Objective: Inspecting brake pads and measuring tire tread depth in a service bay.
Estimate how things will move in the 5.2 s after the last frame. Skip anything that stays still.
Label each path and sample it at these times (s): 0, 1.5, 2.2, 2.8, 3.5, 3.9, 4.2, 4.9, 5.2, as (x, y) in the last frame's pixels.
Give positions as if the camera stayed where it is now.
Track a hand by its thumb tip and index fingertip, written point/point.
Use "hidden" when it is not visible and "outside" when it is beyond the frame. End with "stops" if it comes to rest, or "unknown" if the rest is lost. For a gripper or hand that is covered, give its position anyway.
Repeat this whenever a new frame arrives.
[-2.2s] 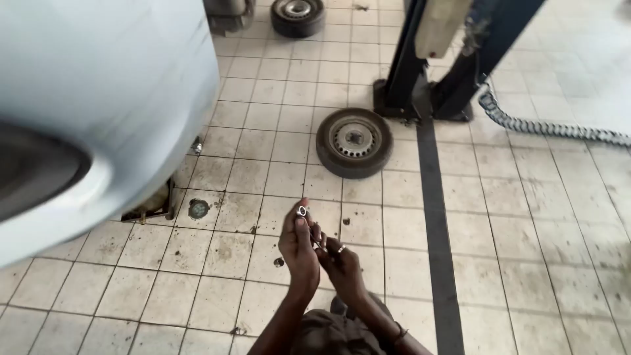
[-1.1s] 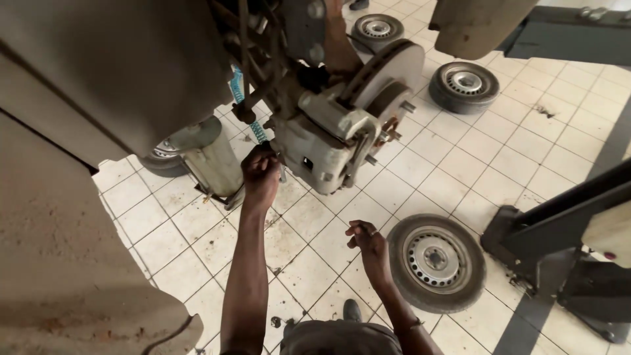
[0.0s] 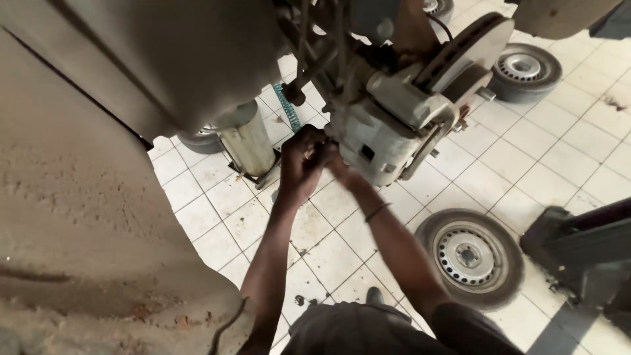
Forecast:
silver ring wrench: hidden hidden hidden hidden (295, 177) (304, 183) (310, 187) (321, 194) (325, 200)
left hand: (339, 149)/(334, 148) (341, 146)/(334, 147) (345, 148)/(334, 151) (337, 145)/(328, 149) (342, 142)/(344, 132) (326, 156)/(328, 153) (329, 161)/(323, 154) (318, 160)/(318, 152) (303, 169)/(313, 172)
right hand: (340, 151)/(330, 145) (327, 145)/(313, 141) (328, 149)/(316, 148) (271, 169)/(261, 177) (272, 177)/(263, 184) (331, 181)/(319, 194) (338, 181)/(323, 194) (316, 194)/(316, 205) (319, 198)/(317, 206)

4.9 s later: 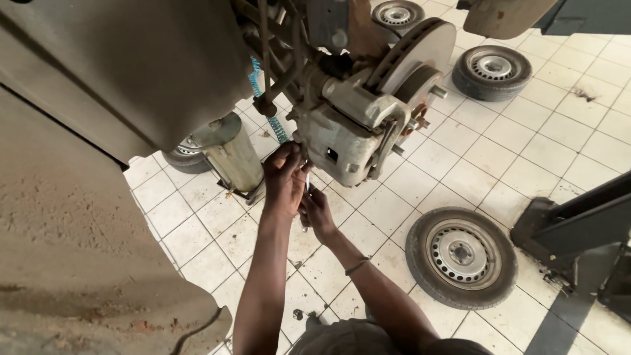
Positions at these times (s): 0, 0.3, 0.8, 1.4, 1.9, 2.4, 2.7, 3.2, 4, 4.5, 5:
silver ring wrench: (307, 189) (312, 196) (314, 191) (318, 193) (321, 191) (327, 196) (329, 201) (359, 200) (340, 225) (332, 236) (322, 237)
grey metal brake caliper: (335, 147) (335, 147) (335, 147) (335, 147) (335, 147) (335, 147) (335, 147) (335, 147) (307, 145) (303, 150) (299, 136)
left hand: (297, 152)/(297, 144) (284, 161)/(294, 164) (276, 157)/(295, 154) (284, 145)/(304, 138) (275, 149)/(290, 153) (285, 144)/(292, 154) (282, 139)/(295, 126) (251, 144)/(259, 144) (301, 178)/(295, 147) (299, 187)/(285, 168) (269, 162)/(268, 135)
right hand: (303, 190)/(303, 200) (306, 194)/(305, 202) (308, 192)/(309, 204) (314, 193)/(313, 205) (316, 191)/(315, 202) (322, 195)/(315, 203) (323, 197)/(317, 206) (353, 194)/(345, 205) (317, 184)/(338, 165) (311, 195)/(331, 172) (293, 194)/(324, 162)

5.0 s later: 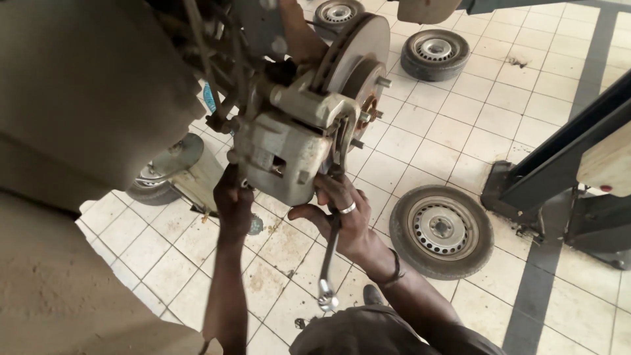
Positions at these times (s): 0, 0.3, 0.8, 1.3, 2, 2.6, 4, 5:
silver ring wrench: (330, 254) (351, 255) (371, 221) (368, 178) (335, 187) (352, 171) (476, 241) (565, 265)
grey metal brake caliper: (282, 158) (255, 176) (227, 180) (230, 133) (216, 179) (217, 159) (277, 159) hidden
dark brake pad: hidden hidden hidden hidden hidden (310, 185) (421, 199) (519, 232)
small caliper bolt: (244, 183) (226, 170) (183, 137) (97, 71) (95, 168) (97, 147) hidden hidden
left hand: (256, 189)/(247, 158) (231, 181)/(231, 177) (108, 168)/(150, 184) (120, 39)/(138, 89) (93, 122)/(128, 165) (92, 95)/(126, 151) (239, 182)/(248, 193) outside
right hand: (289, 217)/(314, 179) (303, 222)/(316, 188) (312, 202)/(349, 146) (302, 183)/(325, 142) (295, 193)/(322, 146) (296, 180)/(321, 139) (441, 196)/(436, 193) (539, 232)/(534, 228)

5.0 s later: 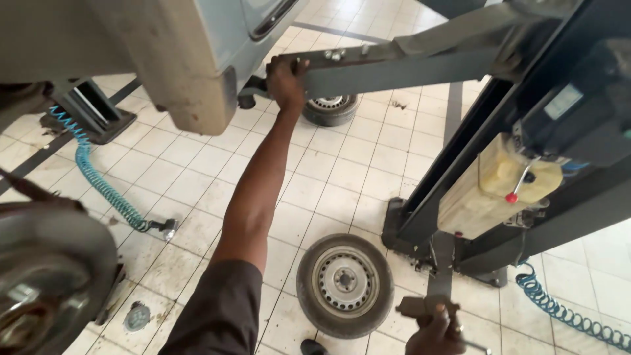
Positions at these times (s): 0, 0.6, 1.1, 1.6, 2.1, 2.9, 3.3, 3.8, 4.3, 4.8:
silver ring wrench: (465, 343) (432, 300) (367, 295) (341, 311) (255, 331) outside outside hidden hidden hidden
dark brake pad: (426, 308) (389, 283) (329, 297) (309, 315) outside outside outside hidden hidden hidden
left hand: (307, 63)/(296, 63) (263, 168)/(264, 180) (122, 354)/outside outside outside outside unknown
right hand: (442, 307)/(438, 302) (400, 277)/(395, 277) (335, 293)/(346, 289) (313, 312)/(315, 311) outside outside unknown

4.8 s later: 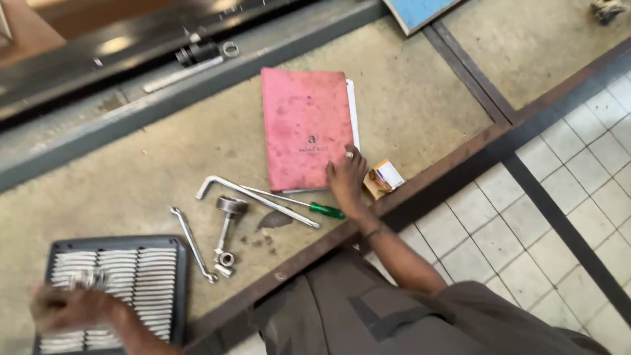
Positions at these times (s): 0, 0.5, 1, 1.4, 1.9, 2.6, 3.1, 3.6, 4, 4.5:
dirty black and white rag: (87, 283) (127, 222) (127, 222) (127, 222) (127, 222) (127, 222) (127, 222) (127, 222) (133, 198) (246, 227)
pink folder with paperwork: (310, 129) (322, 110) (285, 117) (280, 117) (278, 117) (280, 117) (282, 119) (300, 107) (297, 127) (297, 127)
small clear plastic packet: hidden hidden (310, 109) (328, 106) (351, 99) (337, 98) (323, 115) hidden hidden hidden
left hand: (43, 289)/(62, 294) (309, 191)/(298, 178) (258, 172)/(252, 169) (252, 171)/(246, 170) (250, 173)/(247, 171) (253, 171)/(250, 170) (256, 173)/(255, 177) (264, 184)/(258, 164) (144, 199)/(114, 189) (276, 235)/(278, 232)
right hand: (330, 164)/(345, 147) (348, 136)/(357, 125) (302, 171)/(298, 167) (323, 144)/(317, 134) (341, 129)/(338, 123) (335, 133)/(332, 128) (325, 153)/(323, 149) (333, 128)/(327, 123) (337, 109)/(332, 108) (235, 234)/(227, 227)

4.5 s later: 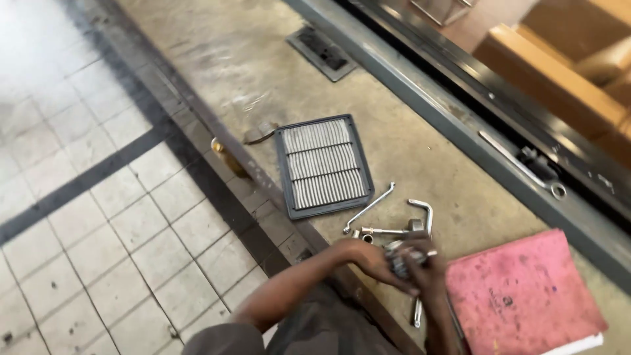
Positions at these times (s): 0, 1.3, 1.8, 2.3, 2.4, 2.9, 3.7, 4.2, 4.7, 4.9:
dark brake pad: (260, 135) (260, 135) (260, 135) (260, 135) (260, 135) (260, 135) (260, 135) (260, 135) (315, 172) (317, 168)
dirty black and white rag: (405, 259) (361, 112) hidden hidden hidden (404, 161) stops
small thin metal gauge: hidden hidden outside outside outside outside (175, 125) (208, 173) (303, 228) (319, 239)
left hand: (410, 296)/(402, 291) (151, 108)/(156, 120) outside outside outside outside (131, 83)/(138, 92) (154, 137)/(156, 143) (290, 157)/(306, 167) (299, 161)/(318, 174)
right hand: (406, 254)/(410, 245) (321, 88)/(336, 85) (161, 30)/(169, 24) (207, 75)/(204, 78) (201, 69)/(201, 73) (195, 47)/(197, 50) (91, 58)/(106, 62) (140, 133)/(146, 136) (275, 208)/(278, 209) (307, 232)/(312, 233)

